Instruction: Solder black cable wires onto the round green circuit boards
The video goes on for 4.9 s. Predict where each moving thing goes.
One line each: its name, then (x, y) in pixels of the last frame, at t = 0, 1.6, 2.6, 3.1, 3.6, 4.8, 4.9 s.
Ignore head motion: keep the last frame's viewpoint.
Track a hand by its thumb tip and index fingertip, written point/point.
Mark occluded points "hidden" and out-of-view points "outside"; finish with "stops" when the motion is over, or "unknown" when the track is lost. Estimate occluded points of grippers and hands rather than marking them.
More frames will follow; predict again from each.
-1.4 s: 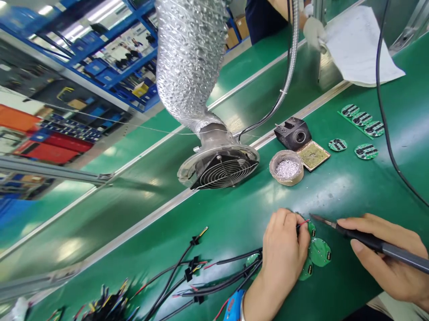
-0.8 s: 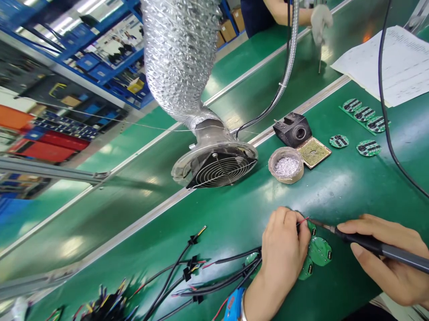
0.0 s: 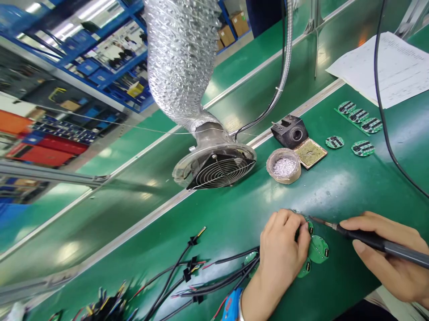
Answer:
soldering iron with black and grey handle: (374, 242) (345, 253) hidden hidden (310, 315) outside outside
left hand: (302, 224)/(305, 228) (305, 224)/(305, 223) (208, 302)/(217, 292) (191, 276)/(190, 272) outside outside/(231, 305) (218, 308)/(231, 299)
right hand: (356, 239)/(343, 230) (322, 240)/(314, 230) unknown

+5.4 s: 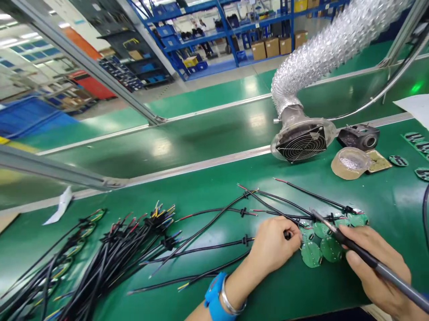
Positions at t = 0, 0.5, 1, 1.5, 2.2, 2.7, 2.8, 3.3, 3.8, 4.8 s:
soldering iron with black and grey handle: (365, 257) (357, 252) (357, 252) (364, 261) (353, 264) (348, 281) (355, 283) (368, 277) (361, 271) (377, 276)
black cable with grommet: (194, 277) (203, 263) (202, 263) (202, 265) (200, 268) (201, 269) (200, 270) (205, 268) (206, 267) (203, 273)
right hand: (351, 251)/(342, 230) (343, 248)/(337, 240) (342, 247)/(336, 238) (351, 255)/(344, 248) (339, 253)/(331, 249) (340, 266)/(329, 263) (346, 269)/(335, 266) (356, 264)/(346, 263) (349, 259)/(339, 259) (366, 265)/(358, 261)

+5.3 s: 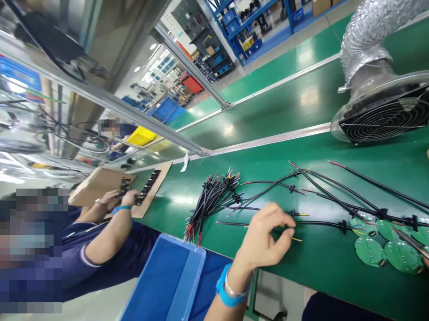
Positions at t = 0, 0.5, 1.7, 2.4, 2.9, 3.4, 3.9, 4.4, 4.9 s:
black cable with grommet: (271, 231) (307, 240) (373, 249) (377, 279) (394, 290) (319, 204) (317, 207) stops
left hand: (298, 231)/(302, 226) (367, 254)/(372, 258) outside/(405, 253) outside/(400, 247) outside/(384, 238) (374, 226)/(382, 234) (369, 224)/(377, 231) (371, 224)/(377, 231) (375, 228)/(381, 232)

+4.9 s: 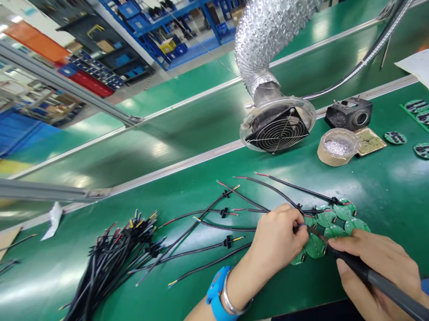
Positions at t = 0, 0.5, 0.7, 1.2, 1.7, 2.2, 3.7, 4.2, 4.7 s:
soldering iron with black and grey handle: (362, 270) (361, 280) (375, 284) (391, 276) (384, 275) (384, 268) (387, 278) (383, 271) (379, 265)
black cable with grommet: (245, 229) (245, 230) (245, 229) (245, 229) (243, 241) (246, 236) (246, 234) stops
black cable with grommet: (194, 251) (194, 251) (194, 251) (194, 251) (194, 251) (194, 251) (194, 251) (243, 247) (255, 242)
left hand: (297, 229)/(302, 230) (297, 228)/(303, 230) (297, 228)/(303, 230) (295, 234)/(303, 236) (299, 230)/(302, 233) (302, 232)/(304, 236) (301, 235)/(306, 240) (254, 251)/(261, 244) (284, 247)/(288, 249)
right hand: (345, 256)/(333, 249) (348, 263)/(334, 256) (360, 267)/(345, 262) (374, 265)/(362, 256) (366, 262)/(354, 254) (365, 259)/(355, 248) (370, 271)/(358, 257) unknown

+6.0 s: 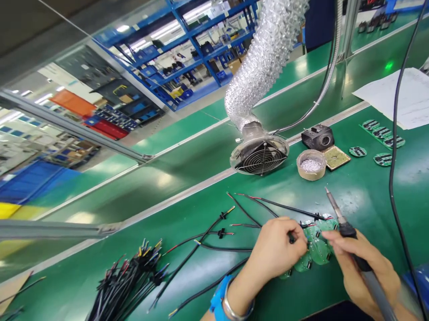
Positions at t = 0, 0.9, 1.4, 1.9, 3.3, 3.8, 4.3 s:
soldering iron with black and grey handle: (361, 261) (365, 248) (359, 249) (366, 253) (355, 274) (373, 266) (366, 267)
black cable with grommet: (265, 254) (251, 254) (252, 253) (251, 256) (249, 255) (245, 257) (246, 259)
left hand: (302, 242)/(305, 248) (302, 235)/(306, 240) stops
right hand: (333, 250)/(331, 246) (351, 245)/(340, 235) (347, 243)/(335, 236) (353, 248)/(340, 240) (349, 261)/(334, 256) (363, 260)/(350, 252) (354, 260)/(341, 251)

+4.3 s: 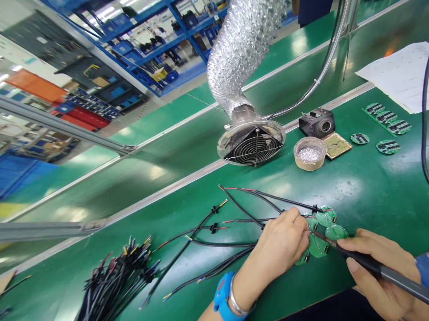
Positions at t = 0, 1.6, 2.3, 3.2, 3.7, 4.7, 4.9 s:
soldering iron with black and grey handle: (369, 264) (356, 245) (381, 240) (395, 238) (391, 239) (394, 252) (393, 254)
black cable with grommet: (240, 255) (254, 236) stops
black cable with grommet: (186, 244) (256, 251) (282, 255) (238, 256) (237, 256) (232, 259) (233, 259)
left hand: (304, 232)/(304, 234) (279, 232)/(279, 234) (335, 225)/(324, 228) (314, 219)/(319, 225) stops
right hand: (356, 256)/(342, 247) (323, 240)/(324, 227) (337, 225)/(347, 216) (372, 232)/(365, 224) (367, 232)/(359, 225) (367, 243)/(361, 234) (365, 243)/(358, 234)

